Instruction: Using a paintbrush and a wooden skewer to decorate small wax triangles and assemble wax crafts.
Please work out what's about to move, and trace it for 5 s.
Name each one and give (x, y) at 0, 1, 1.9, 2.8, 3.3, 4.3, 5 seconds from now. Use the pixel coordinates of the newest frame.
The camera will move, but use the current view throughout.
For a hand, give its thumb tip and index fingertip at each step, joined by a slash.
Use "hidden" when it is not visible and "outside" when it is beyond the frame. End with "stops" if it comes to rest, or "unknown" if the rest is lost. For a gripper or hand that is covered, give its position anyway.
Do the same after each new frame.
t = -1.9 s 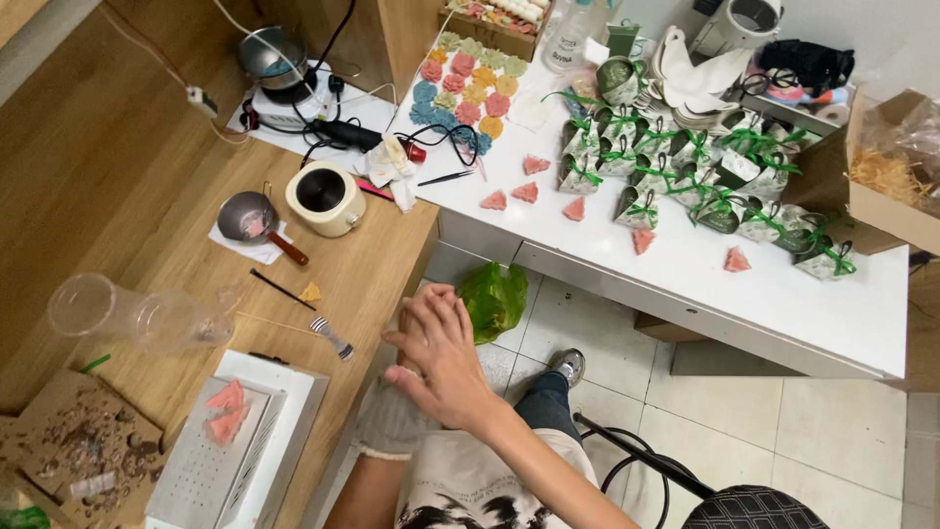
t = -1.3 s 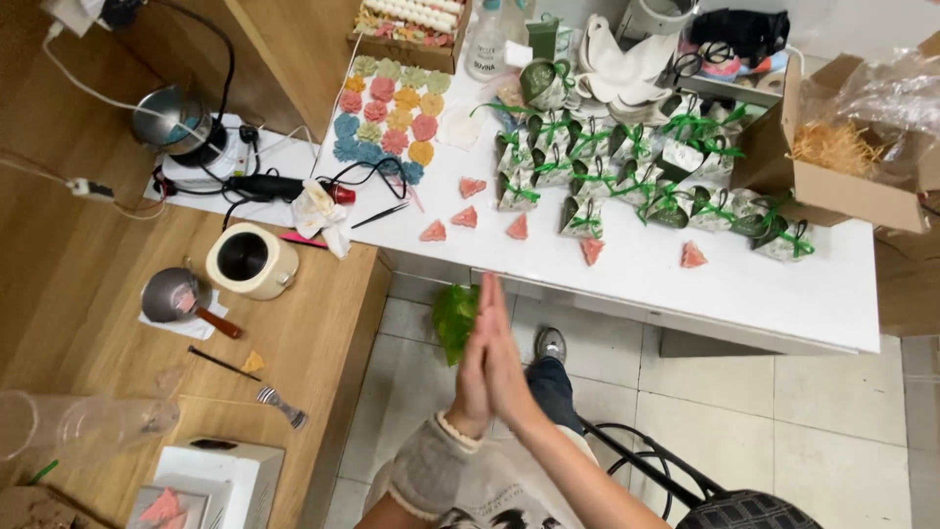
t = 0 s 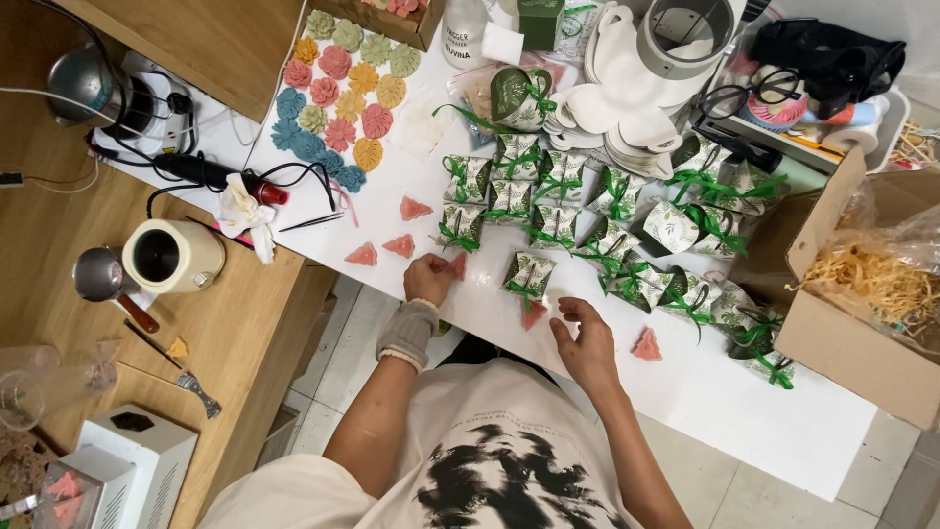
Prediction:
pink wax triangle: (532, 313) (523, 308) (540, 290) (367, 363) outside outside outside
left hand: (454, 270)/(444, 266) (453, 272)/(445, 262) (525, 280)/(576, 270) (340, 359)/(390, 341) outside outside outside
right hand: (555, 321)/(563, 302) (533, 342)/(523, 314) (520, 330)/(550, 293) (378, 419)/(353, 374) outside (208, 393)/(212, 379) (215, 387)/(238, 370)

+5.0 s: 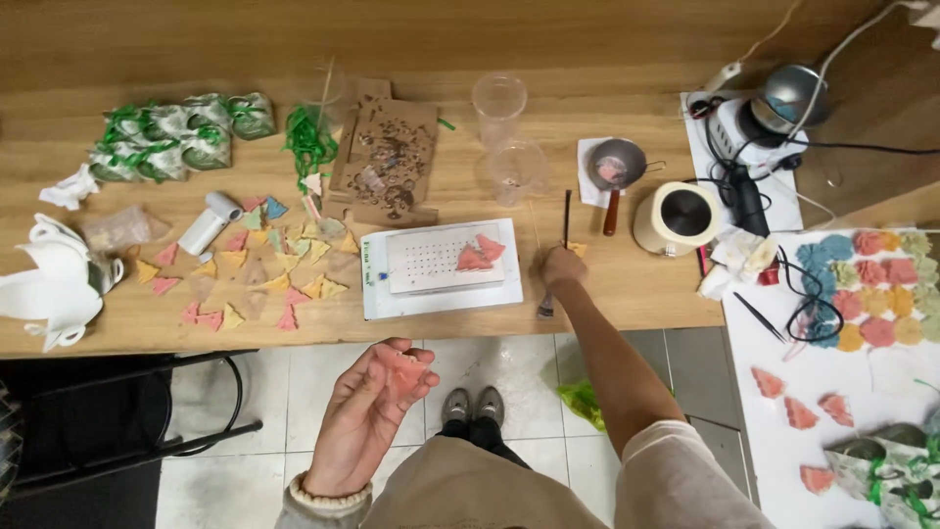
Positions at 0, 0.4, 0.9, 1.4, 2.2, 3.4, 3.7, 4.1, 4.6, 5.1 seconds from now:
pink wax triangle: (402, 370) (511, 344) (565, 336) (483, 336) (523, 330) hidden hidden hidden hidden (423, 240)
wooden skewer: (582, 241) (593, 247) (684, 277) (621, 265) (659, 316) (637, 339) (603, 364) (604, 334) (511, 296) (561, 350)
clear plastic cup: (498, 107) (498, 107) (498, 107) (498, 107) (498, 107) (498, 107) (509, 96) (460, 141) (448, 221) hidden
left hand: (375, 359)/(404, 361) (492, 326)/(520, 322) (547, 316)/(575, 319) (463, 320)/(492, 316) (503, 311)/(532, 312) (498, 115)/(488, 141) (495, 106)/(494, 120) (426, 144)/(425, 158) (425, 222)/(424, 243) (405, 231)/(461, 200)
right hand: (539, 252)/(557, 262) (585, 271)/(586, 282) (649, 316)/(645, 320) (610, 297)/(606, 308) (641, 325)/(632, 322) (607, 301)/(598, 291) (590, 336)/(582, 327) (597, 291)/(575, 280) (491, 250)/(502, 234) (515, 269)/(518, 255)

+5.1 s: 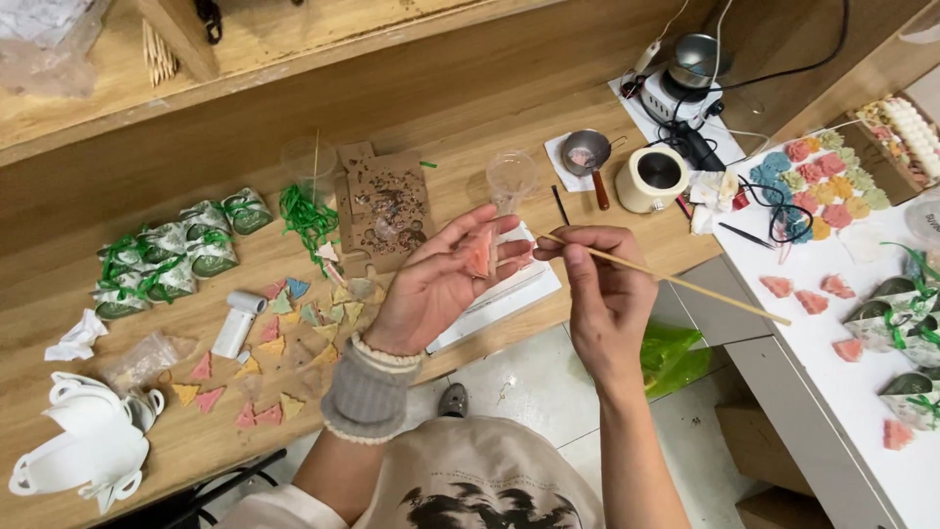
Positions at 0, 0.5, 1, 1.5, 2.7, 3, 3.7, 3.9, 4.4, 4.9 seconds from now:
pink wax triangle: (479, 254) (509, 238) (509, 235) (506, 231) (497, 234) (501, 234) (515, 237) stops
wooden skewer: (664, 278) (645, 250) (656, 246) (650, 235) (641, 235) (627, 243) (650, 259) (652, 258) (663, 253) (669, 253)
left hand: (463, 251)/(499, 209) (501, 229)/(529, 191) (504, 228)/(530, 188) (504, 232)/(524, 183) (473, 216)/(518, 196) (475, 218)/(520, 197) (488, 217)/(537, 200) (486, 216)/(534, 200) (489, 215)/(541, 200) (494, 218)/(546, 204)
right hand: (577, 243)/(569, 234) (559, 219)/(558, 216) (556, 220)/(554, 220) (549, 218)/(550, 217) (547, 208)/(545, 208) (542, 210)/(542, 206) (545, 224)/(549, 218) (549, 221)/(551, 216) (558, 224)/(560, 217) (566, 225)/(566, 216)

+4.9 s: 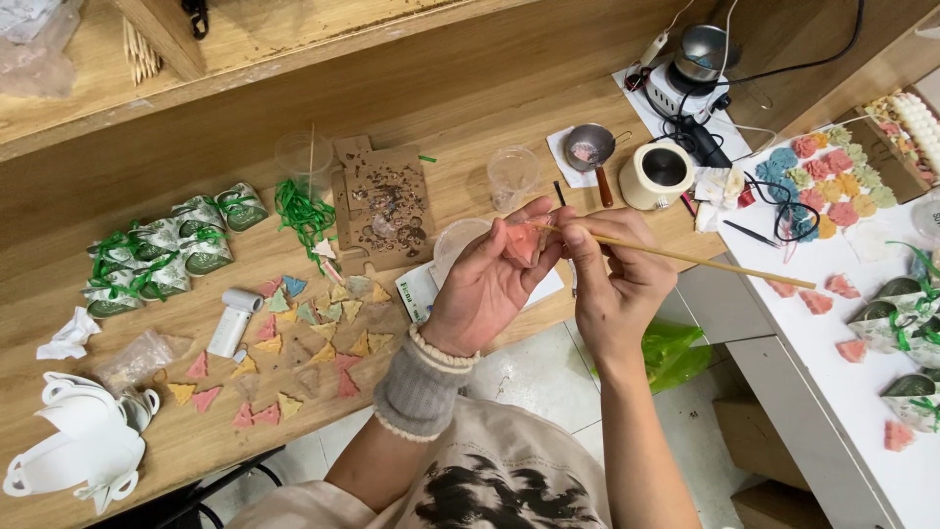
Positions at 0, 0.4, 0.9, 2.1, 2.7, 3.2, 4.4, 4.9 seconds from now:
pink wax triangle: (521, 241) (523, 241) (520, 232) (508, 236) (504, 238) (493, 237) stops
wooden skewer: (676, 257) (678, 255) (688, 281) (647, 303) (651, 285) (637, 247) (640, 245) (657, 240)
left hand: (496, 219)/(549, 204) (495, 219)/(548, 204) (491, 243)/(517, 188) (490, 261)/(494, 178) (488, 267)/(490, 179) (485, 270)/(485, 179) (486, 267)/(481, 178) (490, 264)/(479, 176)
right hand: (569, 227)/(570, 218) (570, 227)/(571, 219) (602, 243)/(610, 239) (541, 260)/(546, 262) (536, 264)/(542, 269) (538, 255)/(536, 257) (541, 245)/(545, 255) (559, 229)/(561, 242)

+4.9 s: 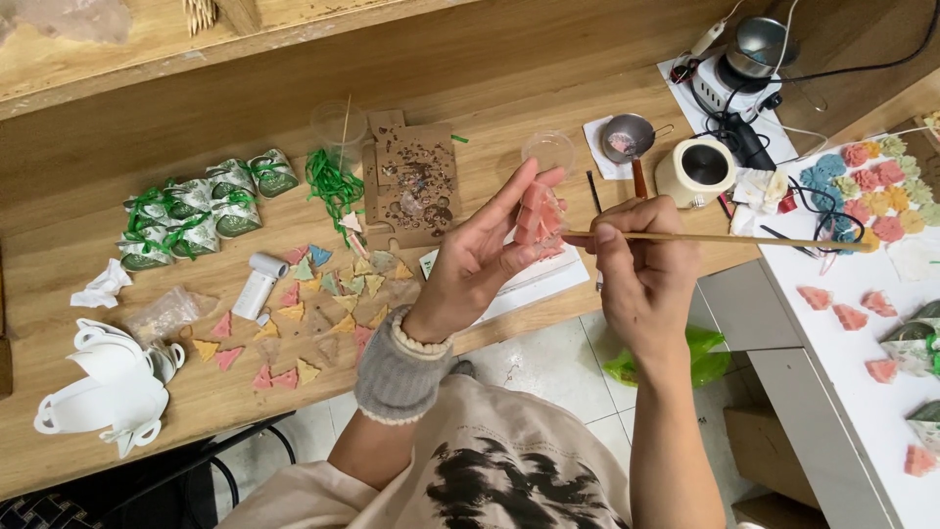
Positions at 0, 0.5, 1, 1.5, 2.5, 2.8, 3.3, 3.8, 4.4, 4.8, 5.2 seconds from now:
pink wax triangle: (539, 217) (537, 215) (535, 210) (539, 220) (519, 218) (520, 234) (518, 243) (509, 245) (508, 243) (513, 243) (513, 235)
wooden skewer: (715, 240) (688, 259) (691, 268) (686, 266) (756, 264) (760, 239) (637, 288) (613, 248) (662, 217) (650, 189) (624, 189)
striped flat paintbrush: (613, 273) (613, 273) (613, 273) (613, 273) (613, 273) (613, 273) (609, 277) (545, 253) (609, 264) (562, 234) (545, 236)
left hand: (534, 252)/(528, 159) (540, 245)/(528, 161) (534, 239)/(522, 159) (541, 244)/(528, 170) (519, 245)/(508, 176) (519, 261)/(528, 208) (517, 266)/(519, 208) (517, 270)/(508, 190) (514, 268)/(502, 182) (522, 262)/(508, 177) (517, 257)/(503, 171)
right hand: (608, 220)/(608, 234) (598, 222)/(603, 230) (598, 228)/(599, 231) (589, 221)/(594, 224) (681, 232)/(677, 240) (711, 239)/(680, 247) (611, 292)/(617, 305) (588, 262)/(593, 278) (620, 254)/(618, 271) (609, 233)/(611, 252) (591, 232)/(590, 248)

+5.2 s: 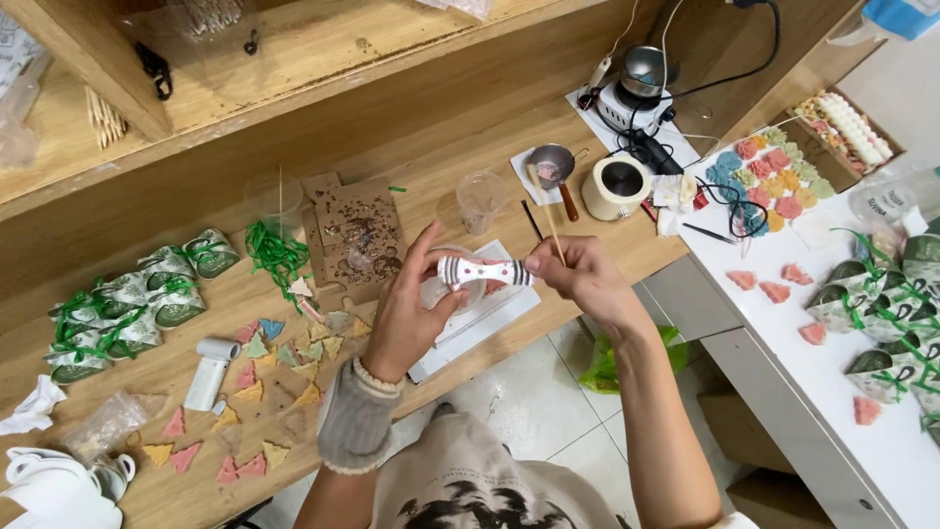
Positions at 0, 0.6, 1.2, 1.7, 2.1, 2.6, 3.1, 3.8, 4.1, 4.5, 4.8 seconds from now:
pink wax triangle: (457, 274) (454, 263) (429, 266) (472, 270) (472, 280) (476, 252) (475, 261) (458, 257) (450, 256) (450, 255) (462, 256)
wooden skewer: (548, 217) (639, 230) (573, 261) (492, 238) (493, 245) (533, 225) (536, 223) (490, 242) (496, 239) (491, 235) (501, 238)
striped flat paintbrush: (485, 272) (578, 235) (553, 298) hidden hidden hidden hidden hidden hidden hidden hidden
left hand: (464, 294)/(437, 218) (466, 283)/(442, 226) (394, 262)/(427, 247) (451, 267)/(479, 256) (469, 277)/(475, 262) (470, 258)/(475, 245) (444, 246)/(462, 257) (458, 260)/(451, 233) (445, 254)/(445, 231) (444, 250)/(443, 227) (454, 253)/(457, 230)
right hand: (527, 260)/(530, 274) (601, 246)/(598, 263) (559, 282)/(568, 273) (485, 260)/(478, 247) (488, 262)/(478, 253) (490, 268)/(492, 240) (490, 265)/(486, 244) (475, 266)/(475, 258) (478, 259)/(479, 257) (476, 258)/(478, 255) (483, 261)/(482, 259)

